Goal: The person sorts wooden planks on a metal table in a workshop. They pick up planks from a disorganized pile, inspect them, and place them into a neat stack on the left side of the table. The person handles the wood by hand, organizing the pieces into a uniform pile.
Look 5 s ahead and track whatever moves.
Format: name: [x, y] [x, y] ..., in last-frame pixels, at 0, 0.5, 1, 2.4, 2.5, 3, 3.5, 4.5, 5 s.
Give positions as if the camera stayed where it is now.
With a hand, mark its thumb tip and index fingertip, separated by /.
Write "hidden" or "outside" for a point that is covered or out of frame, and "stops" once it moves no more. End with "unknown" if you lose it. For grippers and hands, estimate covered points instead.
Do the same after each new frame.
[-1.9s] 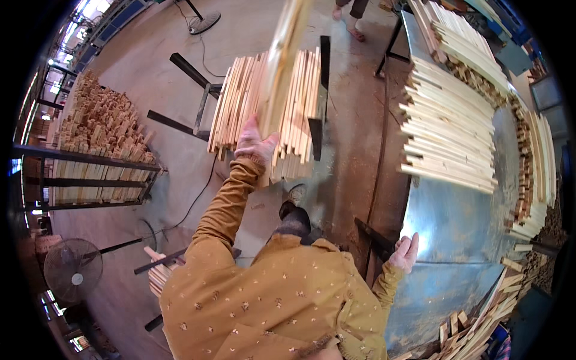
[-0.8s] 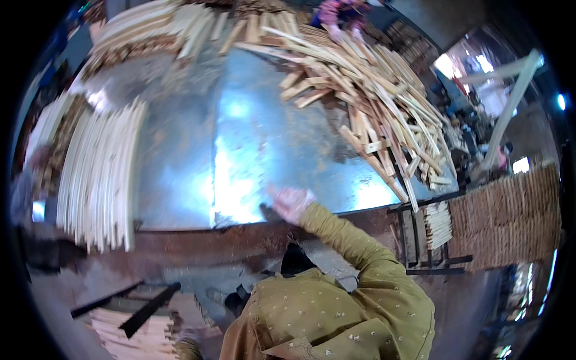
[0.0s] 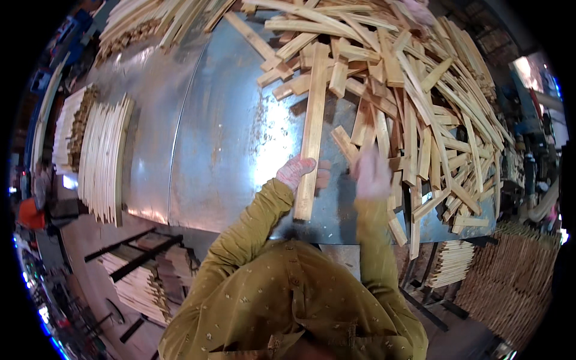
flat wooden plank bunch: [312, 130] [237, 123] [250, 122] [266, 115] [266, 116] [268, 120] [229, 121] [246, 138] [230, 148]
long pale wooden slat: hidden [319, 80] [254, 83] [176, 58] [173, 39] [176, 13] stops
flat tan wooden plank: hidden hidden hidden hidden hidden hidden hidden [252, 131] [232, 141]
left hand: [312, 159]/[320, 156] [219, 131]/[240, 130] [231, 142]/[246, 144] [191, 120]/[185, 119] [181, 91]/[175, 93] [177, 45]/[172, 46] [217, 124]/[231, 126] [235, 151]/[239, 140] [215, 151]/[219, 144]
right hand: [366, 153]/[361, 165] [313, 130]/[328, 116] [272, 161]/[291, 132] [250, 147]/[254, 146] [251, 151]/[255, 147] [252, 154]/[253, 151] [243, 71]/[253, 72] [247, 126]/[249, 140] [221, 141]/[244, 135]

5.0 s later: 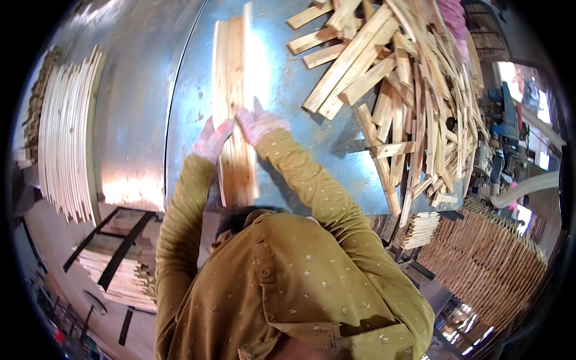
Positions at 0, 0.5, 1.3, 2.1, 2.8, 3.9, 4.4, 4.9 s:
flat wooden plank bunch: [227, 112] [225, 78] [230, 119] [218, 127] [201, 125] [195, 122] stops
flat tan wooden plank: [245, 108] [263, 103] [263, 103] hidden hidden hidden hidden hidden
tan wooden plank: [347, 58] [351, 56] [312, 95] [262, 120] [214, 126] [208, 118] stops
long light wooden plank: [360, 68] [374, 52] [326, 96] [313, 90] [313, 90] [132, 113] [129, 124] [127, 133]
left hand: [229, 122]/[227, 111] [239, 134]/[217, 112] [217, 145]/[236, 132] [239, 153]/[240, 149] [220, 148]/[183, 144] [131, 171]/[122, 175] outside outside
right hand: [239, 110]/[257, 101] [340, 67]/[365, 49] [295, 134]/[297, 113] [267, 145]/[271, 142] [230, 164]/[233, 134] [340, 31]/[353, 30] outside/[357, 7] [355, 4]/[343, 8]

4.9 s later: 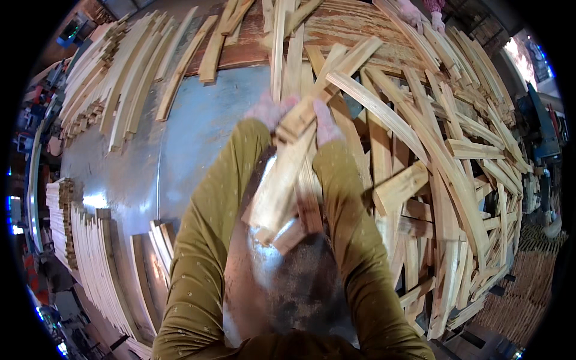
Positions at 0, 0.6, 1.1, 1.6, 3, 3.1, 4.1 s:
knotty wooden slat pair: [280, 49] [235, 287] [245, 307] [203, 299] [205, 315] stops
long pale wooden plank: hidden [292, 270] [281, 346] [272, 324] outside [179, 352] [154, 343]
pinkish wooden plank: hidden [271, 225] [271, 225] [271, 225] [267, 272] [274, 260] [291, 242]
narrow light wooden plank: hidden [290, 302] [290, 302] [290, 302] [290, 302] [290, 302] [308, 269]
left hand: [296, 93]/[274, 92] [257, 320]/[259, 309] [264, 330]/[264, 317] [235, 332]/[202, 323] outside outside/[191, 356] [172, 329]/[149, 321]
right hand: [314, 106]/[306, 112] [288, 302]/[320, 265] [275, 345]/[291, 322] [296, 334]/[307, 315] [256, 334]/[239, 337] [273, 320]/[271, 314] [291, 292]/[299, 269]

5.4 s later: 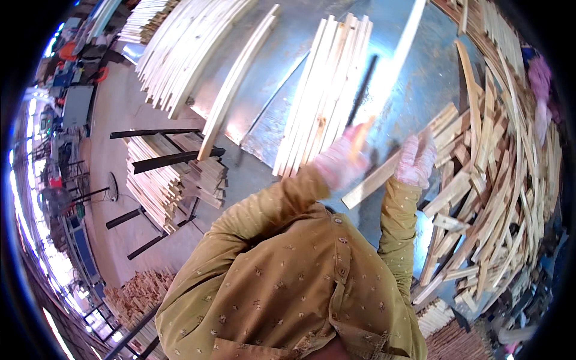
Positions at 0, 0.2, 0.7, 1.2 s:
narrow light wooden plank: [389, 74] [270, 51] hidden hidden
left hand: [360, 161]/[353, 127] [255, 116]/[240, 101] [247, 108]/[222, 86] [362, 141]/[355, 115]
right hand: [406, 137]/[427, 134] [385, 150]/[416, 151] [366, 113]/[371, 104] [444, 138]/[455, 132]

